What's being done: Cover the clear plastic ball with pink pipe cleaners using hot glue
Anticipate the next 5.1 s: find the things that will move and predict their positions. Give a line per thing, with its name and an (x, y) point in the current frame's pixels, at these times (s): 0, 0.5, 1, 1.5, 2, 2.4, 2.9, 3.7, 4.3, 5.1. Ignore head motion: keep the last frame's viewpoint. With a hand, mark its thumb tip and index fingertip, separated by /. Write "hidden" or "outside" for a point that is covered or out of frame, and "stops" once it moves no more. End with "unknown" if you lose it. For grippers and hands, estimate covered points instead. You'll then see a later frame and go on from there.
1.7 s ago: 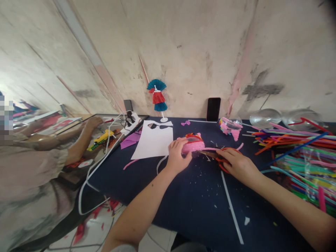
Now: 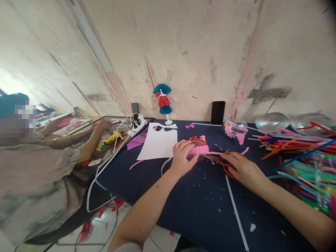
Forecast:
left hand: (196, 154)/(195, 146) (195, 154)/(195, 147) (194, 156)/(195, 146) (192, 156)/(195, 147) (190, 150)/(195, 146) (194, 152)/(195, 146) (189, 149)/(195, 145) (187, 148)/(191, 144) (187, 151)/(189, 154) (196, 153)/(193, 147)

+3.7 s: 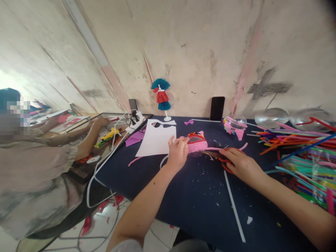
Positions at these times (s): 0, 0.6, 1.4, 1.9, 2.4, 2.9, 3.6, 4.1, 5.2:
orange-handled scissors: (220, 157) (220, 157) (222, 156) (221, 155) (260, 173) (261, 149) (255, 153) stops
left hand: (186, 145)/(190, 140) (186, 148)/(188, 150) (195, 149)/(192, 144) (192, 149)/(192, 141) (191, 149)/(192, 142) (191, 149)/(191, 142) (190, 148)/(191, 142) (190, 148)/(190, 141) (194, 147)/(190, 142)
right hand: (229, 160)/(218, 152) (229, 159)/(219, 152) (228, 160)/(219, 152) (228, 159)/(219, 152) (262, 173)/(259, 168) (259, 148)/(263, 145) (209, 146)/(207, 146) (200, 146)/(199, 149) (200, 146)/(200, 148)

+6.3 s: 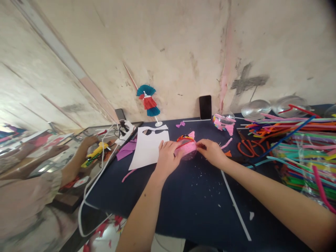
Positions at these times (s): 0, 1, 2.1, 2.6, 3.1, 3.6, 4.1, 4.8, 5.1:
left hand: (183, 150)/(182, 146) (186, 152)/(178, 146) (183, 157)/(181, 143) (184, 153)/(180, 143) (185, 153)/(181, 144) (179, 151)/(182, 143) (176, 149)/(183, 143) (186, 153)/(184, 143) (186, 152)/(185, 143)
right hand: (198, 149)/(196, 147) (196, 151)/(196, 152) (196, 150)/(196, 152) (197, 150)/(197, 151) (194, 154)/(188, 154) (195, 154)/(189, 154) (195, 154)/(190, 154) (195, 152)/(190, 151) (196, 153)/(187, 150)

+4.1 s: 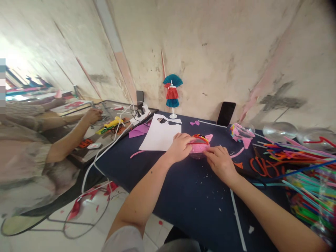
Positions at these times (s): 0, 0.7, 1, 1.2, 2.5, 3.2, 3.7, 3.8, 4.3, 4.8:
left hand: (190, 145)/(198, 141) (199, 151)/(199, 142) (199, 151)/(200, 142) (199, 150)/(199, 142) (195, 149)/(197, 142) (192, 144)/(199, 142) (200, 160)/(200, 143) (200, 159)/(200, 143) (200, 160)/(201, 147) (200, 159)/(201, 147)
right hand: (208, 155)/(202, 153) (208, 153)/(203, 150) (209, 154)/(200, 149) (210, 155)/(200, 150) (210, 153)/(203, 147) (210, 152)/(205, 149) (210, 153)/(204, 149) (211, 153)/(204, 150) (211, 157)/(203, 153) (211, 158)/(203, 154)

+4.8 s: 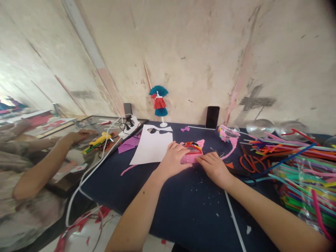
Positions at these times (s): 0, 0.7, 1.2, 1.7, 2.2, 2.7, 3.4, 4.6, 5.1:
left hand: (193, 165)/(192, 153) (194, 162)/(191, 154) (193, 162)/(191, 155) (185, 153)/(187, 157) (184, 153)/(187, 155) (183, 155)/(184, 161) (184, 155)/(185, 160) (183, 151)/(187, 153) (185, 157)/(189, 153)

